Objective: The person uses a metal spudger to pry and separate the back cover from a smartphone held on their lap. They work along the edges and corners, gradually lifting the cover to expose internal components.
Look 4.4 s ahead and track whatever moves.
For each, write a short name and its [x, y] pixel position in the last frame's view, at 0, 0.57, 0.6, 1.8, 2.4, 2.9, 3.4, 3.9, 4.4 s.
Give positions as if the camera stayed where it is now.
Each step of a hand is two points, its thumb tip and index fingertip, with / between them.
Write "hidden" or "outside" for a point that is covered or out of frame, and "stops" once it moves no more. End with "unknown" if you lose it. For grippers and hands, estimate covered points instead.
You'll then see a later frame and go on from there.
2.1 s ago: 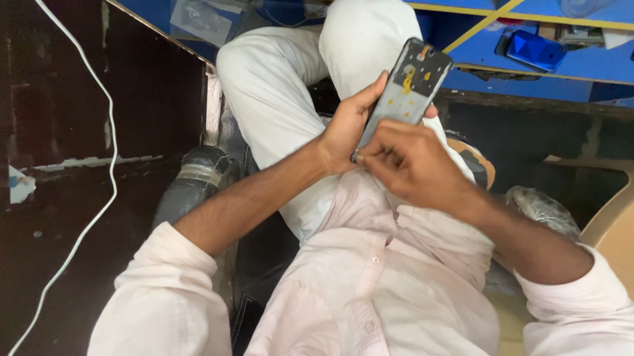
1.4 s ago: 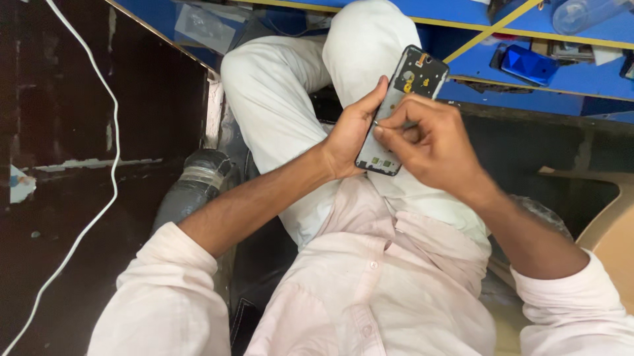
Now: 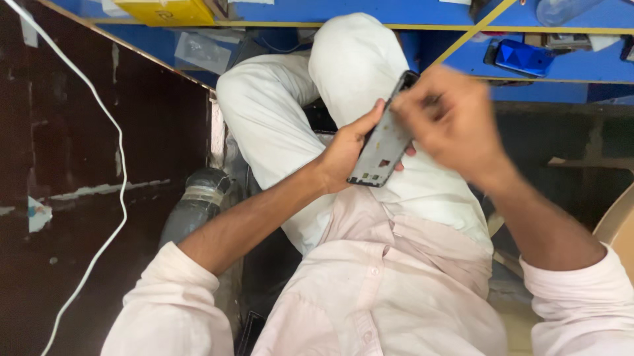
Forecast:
right hand: [399, 103]/[407, 109] [384, 127]/[391, 131] [393, 111]/[401, 117] [348, 190]/[352, 187] [386, 190]/[370, 184] [389, 191]/[384, 190] [369, 186]/[362, 184] [368, 185]/[356, 182] [383, 187]/[368, 185]

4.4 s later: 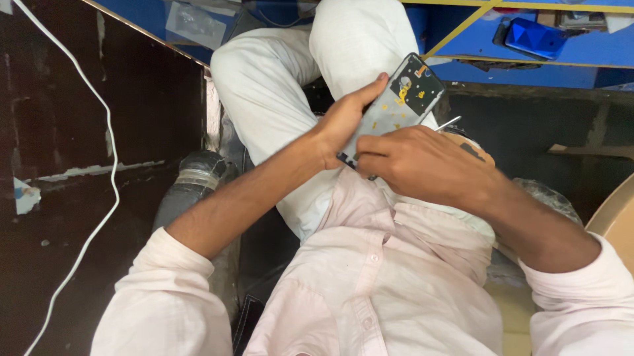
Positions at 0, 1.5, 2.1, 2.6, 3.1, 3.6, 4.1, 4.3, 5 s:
smartphone with exposed grey and black frame: [392, 116] [396, 100] [397, 100] [399, 105] [392, 95] [403, 135] [390, 100] [388, 98] [400, 110]
thin metal spudger: [410, 143] [417, 151] [414, 157] [419, 131] [412, 160] [414, 165] [415, 170] [414, 173] [424, 145]
left hand: [384, 76]/[418, 103] [360, 71]/[419, 86] [367, 53]/[429, 82] [378, 64]/[427, 103] [317, 58]/[416, 71] [369, 100]/[430, 122] [346, 64]/[412, 77] [338, 55]/[412, 76] [365, 68]/[430, 89]
right hand: [384, 173]/[369, 171] [371, 149]/[376, 142] [385, 181]/[362, 177] [385, 188]/[371, 179] [387, 167]/[363, 167] [424, 99]/[419, 103] [385, 178]/[365, 174] [380, 188]/[360, 180] [394, 193]/[375, 189]

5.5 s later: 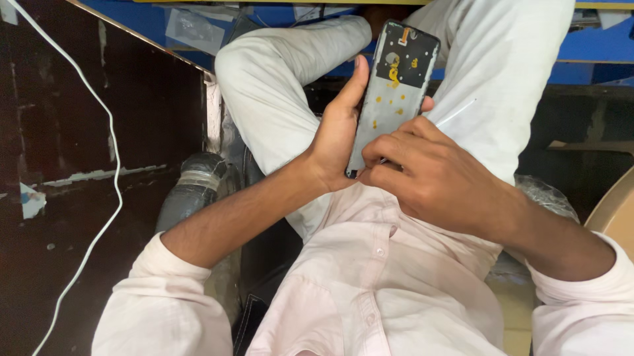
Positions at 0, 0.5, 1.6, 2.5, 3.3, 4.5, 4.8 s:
smartphone with exposed grey and black frame: [392, 99] [388, 95] [386, 96] [403, 135] [405, 144] [404, 141] [402, 137]
thin metal spudger: [418, 137] [412, 146] [410, 168] hidden hidden [437, 121] [431, 127]
left hand: [356, 59]/[424, 83] [349, 56]/[416, 76] [342, 59]/[410, 76] [382, 107]/[419, 107] [392, 113]/[435, 129] [387, 122]/[429, 116] [388, 124]/[427, 112]
right hand: [393, 186]/[367, 180] [381, 170]/[362, 168] [376, 167]/[365, 165] [416, 110]/[420, 108] [438, 82]/[442, 84] [424, 103]/[436, 104] [426, 111]/[431, 110]

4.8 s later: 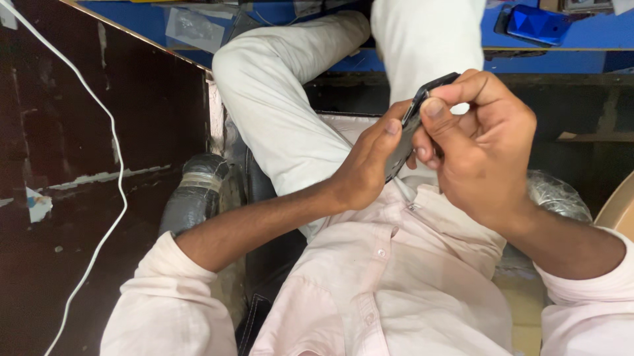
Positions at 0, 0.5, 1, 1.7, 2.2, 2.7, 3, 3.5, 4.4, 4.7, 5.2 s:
smartphone with exposed grey and black frame: [406, 133] [407, 126] [405, 127] [409, 133] [422, 139] [425, 150] [426, 150] [433, 153] [410, 157] [407, 141] [409, 118]
thin metal spudger: [436, 124] [418, 160] [415, 171] [436, 165] [457, 159] [457, 157] [469, 144] [470, 144] [441, 139] [438, 170] [437, 174]
left hand: [392, 121]/[432, 108] [386, 127]/[421, 110] [383, 137]/[415, 109] [384, 122]/[424, 120] [376, 111]/[424, 133] [378, 115]/[426, 135] [379, 108]/[452, 122] [387, 127]/[451, 112] [385, 116]/[440, 108] [383, 113]/[428, 104] [390, 112]/[425, 74]
right hand: [431, 107]/[436, 105] [423, 111]/[427, 111] [427, 115]/[429, 112] [419, 127]/[414, 129] [434, 153]/[449, 127] [443, 147]/[458, 131] [455, 139]/[468, 113] [458, 138]/[473, 123] [415, 132]/[427, 122] [406, 162]/[410, 147] [400, 162]/[408, 158]

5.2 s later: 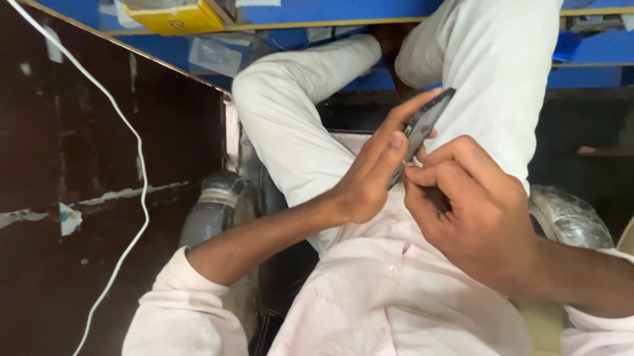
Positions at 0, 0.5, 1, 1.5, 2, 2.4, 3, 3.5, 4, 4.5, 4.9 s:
smartphone with exposed grey and black frame: [416, 136] [417, 148] [390, 139] [396, 133] [399, 129] [402, 136] [389, 125] [400, 127] [391, 121] [395, 126] [393, 119]
thin metal spudger: [446, 190] [455, 175] [412, 209] [416, 206] [418, 209] [427, 195] [410, 216] [418, 210] [407, 220] [420, 230] [415, 238]
left hand: [397, 131]/[431, 95] [391, 142]/[428, 106] [355, 119]/[399, 90] [360, 120]/[400, 86] [362, 116]/[401, 72] [371, 120]/[409, 80] [357, 96]/[400, 67] [369, 116]/[409, 76] [358, 104]/[401, 64] [361, 99]/[409, 88] [361, 101]/[402, 74]
right hand: [409, 178]/[417, 175] [421, 168]/[429, 160] [381, 199]/[389, 191] [388, 197]/[394, 186] [388, 199]/[391, 190] [394, 185]/[398, 175] [383, 209]/[384, 201] [385, 195]/[387, 186] [375, 208]/[378, 203] [382, 208]/[382, 199] [382, 209]/[382, 202]

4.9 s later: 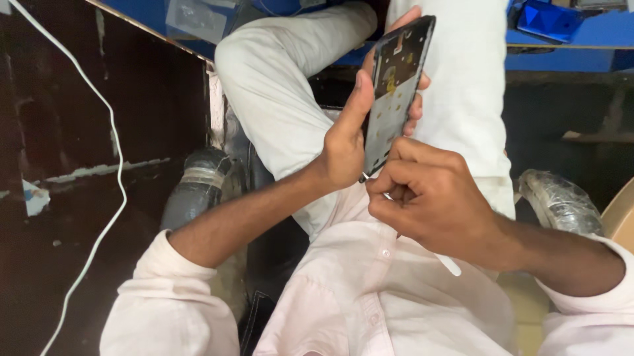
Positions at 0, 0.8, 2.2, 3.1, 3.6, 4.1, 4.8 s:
smartphone with exposed grey and black frame: [394, 97] [397, 97] [356, 49] [332, 59] [351, 72] [334, 70] [322, 80]
thin metal spudger: [411, 223] [438, 176] [399, 171] [383, 187] [388, 190] [386, 190] [375, 191]
left hand: [361, 76]/[406, 47] [351, 51]/[426, 70] [254, 11]/[391, 18] [228, 56]/[368, 33] [250, 78]/[389, 39] [247, 95]/[384, 35] [238, 131]/[370, 31]
right hand: [378, 192]/[378, 186] [418, 172]/[416, 163] [393, 170]/[379, 144] [367, 185]/[365, 172] [374, 188]/[374, 181] [376, 189]/[378, 183] [368, 189]/[371, 188]

